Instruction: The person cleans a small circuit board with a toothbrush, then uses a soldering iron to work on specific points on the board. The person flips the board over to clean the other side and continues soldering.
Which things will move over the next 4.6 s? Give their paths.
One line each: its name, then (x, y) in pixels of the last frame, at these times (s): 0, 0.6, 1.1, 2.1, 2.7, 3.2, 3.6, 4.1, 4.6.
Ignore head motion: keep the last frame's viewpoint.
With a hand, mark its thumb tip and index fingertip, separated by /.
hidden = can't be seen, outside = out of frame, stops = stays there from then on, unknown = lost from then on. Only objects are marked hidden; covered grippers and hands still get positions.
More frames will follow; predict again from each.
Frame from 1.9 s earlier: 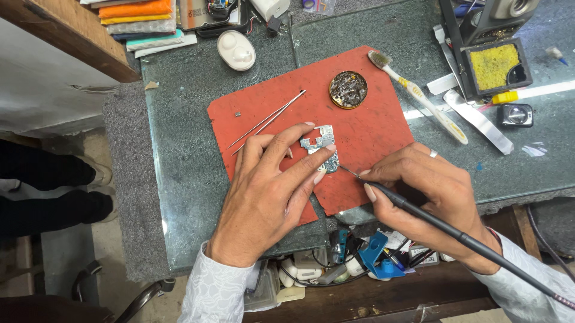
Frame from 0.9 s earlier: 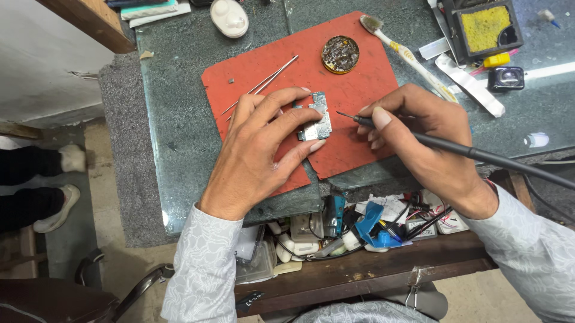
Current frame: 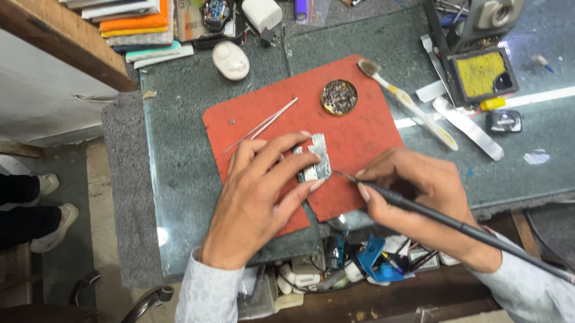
black soldering iron: (456, 225) (434, 215) (436, 217) (436, 217) (436, 212) (438, 199) (434, 216) (430, 207) (428, 206)
right hand: (367, 195)/(368, 181) (363, 191)/(362, 176) (362, 191)/(362, 177) (362, 191)/(361, 177) (361, 183)/(361, 171) (361, 165)/(363, 171) (353, 183)/(357, 172) (350, 185)/(355, 175) (349, 185)/(354, 174)

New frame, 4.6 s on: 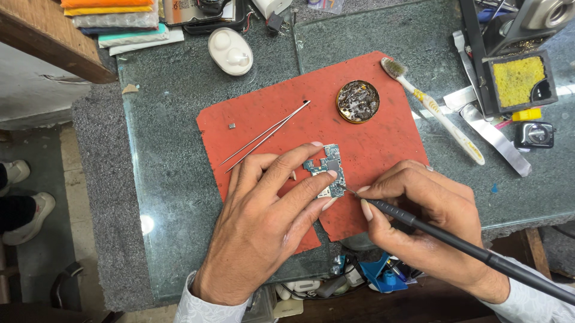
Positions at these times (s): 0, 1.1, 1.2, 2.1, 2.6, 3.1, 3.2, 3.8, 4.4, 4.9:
black soldering iron: (461, 244) (471, 237) (472, 234) (478, 230) (475, 233) (471, 236) stops
right hand: (366, 208)/(372, 198) (372, 206)/(377, 198) (374, 204)/(379, 197) (381, 198)/(384, 185) (375, 206)/(380, 195) (373, 208)/(381, 197) stops

